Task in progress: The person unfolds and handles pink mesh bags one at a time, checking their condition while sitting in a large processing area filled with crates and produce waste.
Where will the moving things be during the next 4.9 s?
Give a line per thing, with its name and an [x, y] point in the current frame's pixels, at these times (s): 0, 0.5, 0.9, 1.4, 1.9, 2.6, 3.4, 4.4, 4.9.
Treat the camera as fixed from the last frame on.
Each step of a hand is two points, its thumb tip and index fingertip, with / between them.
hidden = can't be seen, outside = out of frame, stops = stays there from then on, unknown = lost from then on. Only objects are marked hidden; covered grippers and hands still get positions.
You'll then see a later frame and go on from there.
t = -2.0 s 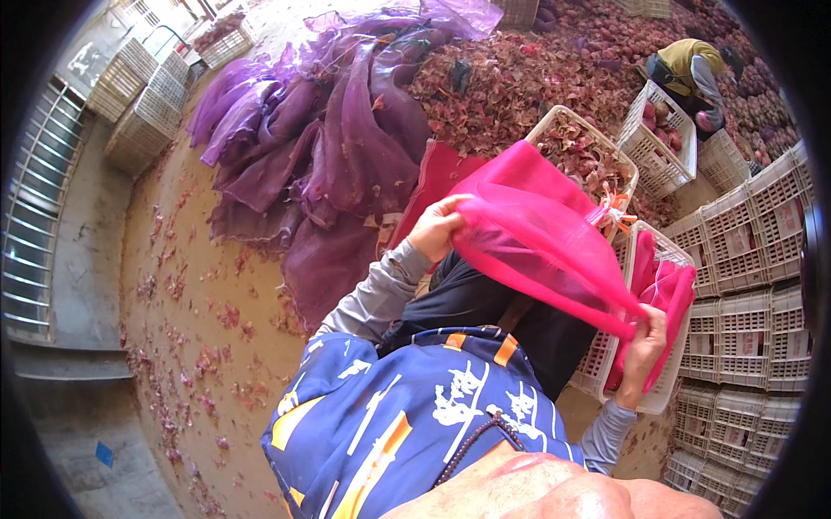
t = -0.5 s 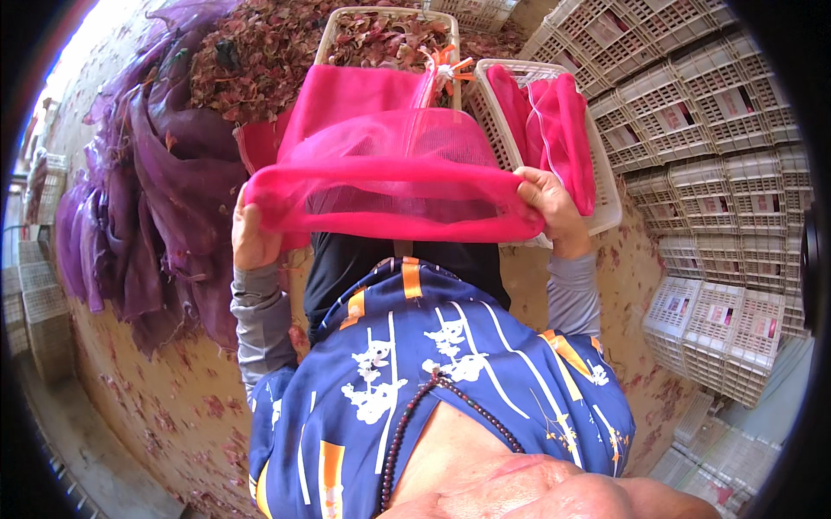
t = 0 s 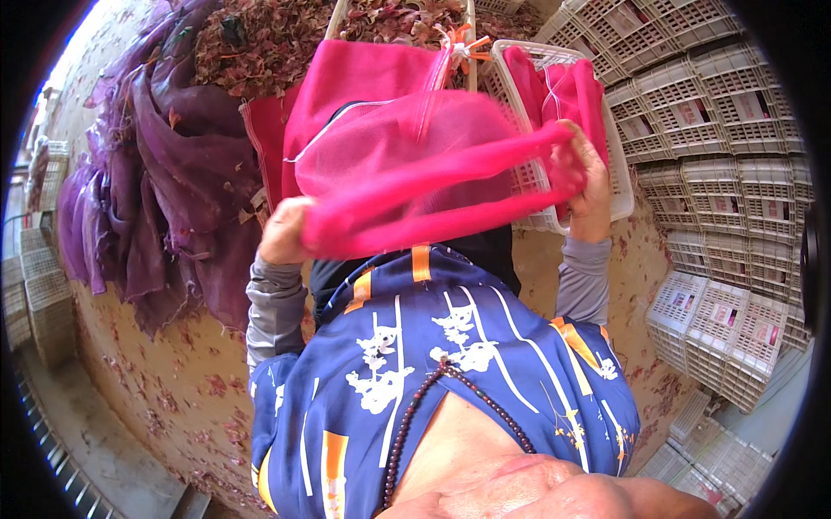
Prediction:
pink mesh bag: [428, 179] [408, 158] [422, 177] [440, 167] [448, 178] [435, 162] [466, 175] [580, 122] [579, 127]
left hand: [294, 195]/[316, 194] [263, 172]/[262, 158] [245, 195]/[284, 192] [298, 183]/[294, 174] [334, 233]/[345, 229] [282, 170]/[283, 155] [294, 199]/[310, 190] [326, 132]/[326, 119] [308, 139]/[310, 126]
right hand: [570, 138]/[559, 127] [529, 176]/[528, 164] [554, 162]/[545, 159] [579, 190]/[549, 163] [580, 144]/[574, 135] [540, 161]/[544, 153] [568, 151]/[563, 137] [601, 176]/[610, 164] [546, 141]/[555, 117]

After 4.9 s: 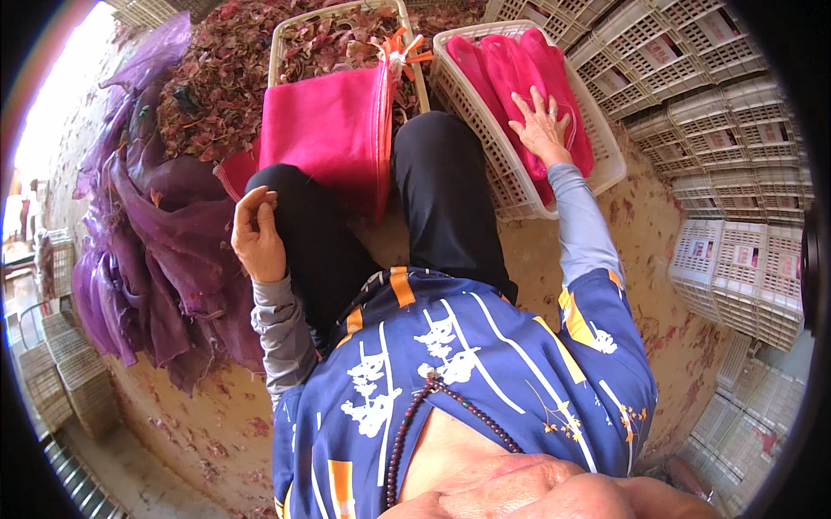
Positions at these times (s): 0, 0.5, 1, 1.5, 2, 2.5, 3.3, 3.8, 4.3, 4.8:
pink mesh bag: [330, 130] [330, 130] [330, 130] [330, 130] [330, 130] [330, 130] [322, 136] [315, 130] [303, 134] [320, 133]
left hand: [265, 202]/[264, 190] [434, 398]/[496, 378] [507, 387]/[537, 373] [515, 356]/[537, 350] [546, 352]/[558, 351] [488, 348]/[494, 349] [377, 146]/[366, 147] [383, 160]/[377, 153] [360, 167]/[357, 152] [292, 191]/[288, 181]
right hand: [515, 125]/[517, 98] [519, 113]/[521, 102] [384, 138]/[368, 122] [387, 153]/[379, 139] [389, 154]/[381, 138] [388, 153]/[381, 139] [410, 145]/[409, 134] [392, 126]/[364, 108] [392, 126]/[376, 117] [418, 89]/[404, 81]

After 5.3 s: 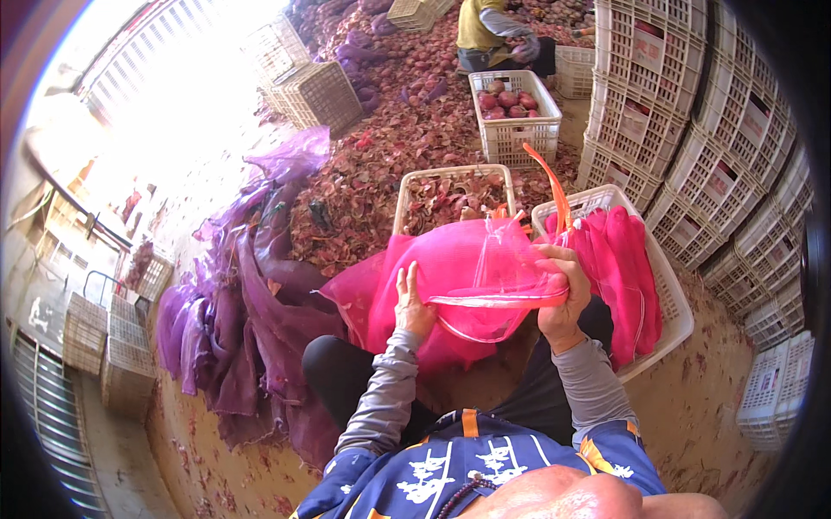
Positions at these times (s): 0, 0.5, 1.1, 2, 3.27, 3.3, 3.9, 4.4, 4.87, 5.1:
pink mesh bag: [467, 275] [492, 287] [473, 211] [432, 290] [441, 314] [440, 313] [447, 320] [449, 319] [444, 319] [435, 324]
left hand: [429, 304]/[410, 265] [443, 278]/[448, 270] [412, 170]/[415, 147] [343, 342]/[341, 324] [380, 373]/[375, 356] [369, 368]/[366, 356] [377, 389]/[383, 394] [347, 358]/[340, 351] [383, 389]/[391, 393] [309, 368]/[327, 358]
right hand: [555, 270]/[543, 264] [547, 289]/[543, 282] [521, 269]/[521, 259] [593, 302]/[592, 294] [598, 315]/[587, 313] [594, 317]/[583, 315] [594, 306]/[589, 295] [589, 335]/[577, 337] [599, 295]/[589, 289] [574, 328]/[560, 314]

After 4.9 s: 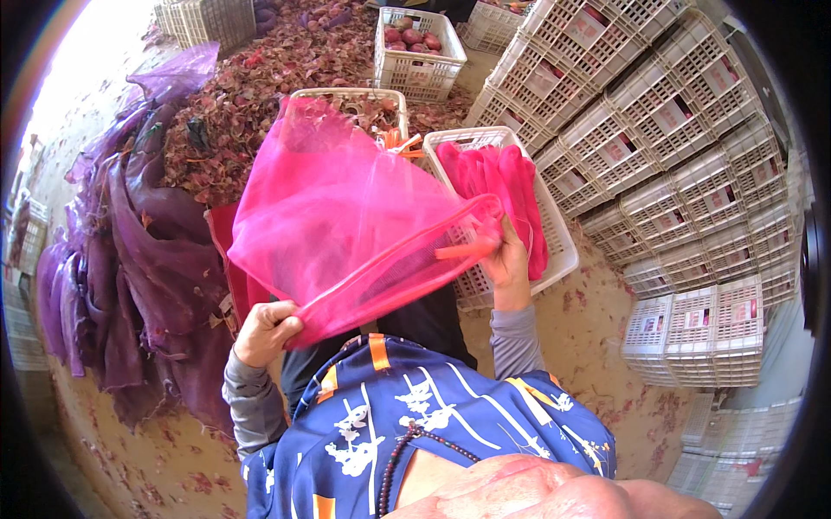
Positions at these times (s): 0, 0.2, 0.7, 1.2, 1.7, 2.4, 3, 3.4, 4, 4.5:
pink mesh bag: [351, 227] [343, 231] [344, 225] [336, 227] [338, 234] [348, 236] [331, 231] [346, 247] [351, 238] [346, 236]
left hand: [283, 315]/[292, 319] [198, 301]/[217, 285] [266, 297]/[267, 310] [215, 286]/[211, 269] [197, 305]/[216, 279] [227, 299]/[244, 295] [226, 285]/[221, 267] [213, 306]/[237, 301] [280, 310]/[284, 311] [227, 284]/[224, 265]
right hand: [504, 215]/[495, 208] [487, 240]/[468, 227] [489, 218]/[486, 212] [455, 259]/[455, 238] [493, 237]/[478, 242] [498, 219]/[488, 212] [453, 244]/[452, 236] [490, 235]/[477, 221] [492, 220]/[488, 211] [468, 239]/[469, 228]

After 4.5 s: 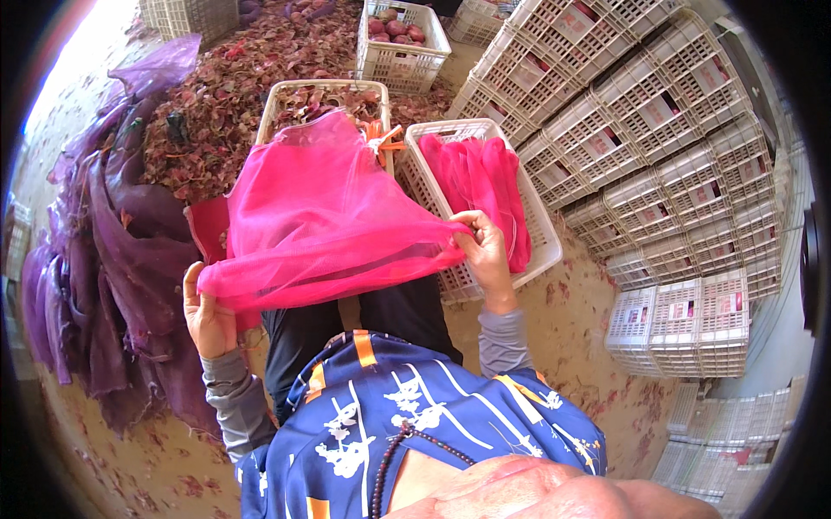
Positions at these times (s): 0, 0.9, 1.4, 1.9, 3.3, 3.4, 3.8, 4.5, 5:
pink mesh bag: [327, 231] [329, 235] [323, 241] [334, 248] [329, 243] [331, 244] [339, 253] [352, 262] [334, 256]
left hand: [208, 284]/[204, 264] [231, 287]/[230, 266] [175, 294]/[186, 272] [245, 291]/[248, 275] [211, 284]/[209, 264] [211, 281]/[206, 262] [205, 290]/[230, 281] [240, 312]/[262, 312] [214, 274]/[211, 262]
right hand: [452, 232]/[453, 221] [457, 228]/[455, 218] [429, 283]/[420, 259] [459, 225]/[458, 215] [444, 247]/[441, 225] [441, 244]/[438, 229] [474, 221]/[456, 208] [477, 223]/[465, 209] [444, 245]/[427, 251]

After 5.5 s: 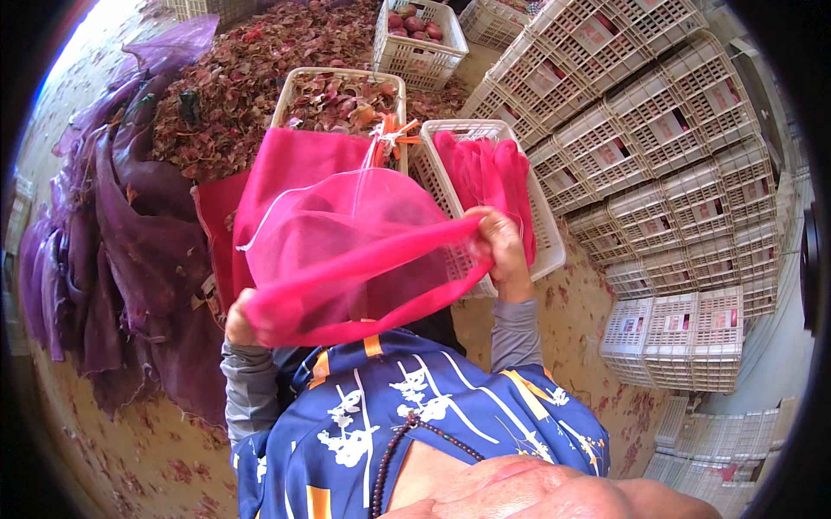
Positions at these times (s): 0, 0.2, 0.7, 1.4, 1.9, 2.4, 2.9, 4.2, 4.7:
pink mesh bag: [361, 262] [354, 252] [382, 259] [381, 259] [347, 237] [357, 248] [384, 262] [352, 266] [370, 258]
left hand: [242, 299]/[263, 300] [203, 264]/[224, 251] [288, 317]/[300, 321] [272, 304]/[296, 318] [230, 258]/[222, 245] [222, 275]/[244, 264] [276, 291]/[294, 299] [194, 288]/[220, 267] [265, 289]/[275, 274]
right hand: [481, 222]/[469, 221] [454, 268]/[450, 271] [504, 209]/[497, 200] [500, 207]/[489, 202] [459, 237]/[454, 233] [474, 231]/[459, 229] [516, 209]/[495, 202] [462, 263]/[449, 267] [478, 220]/[476, 210]

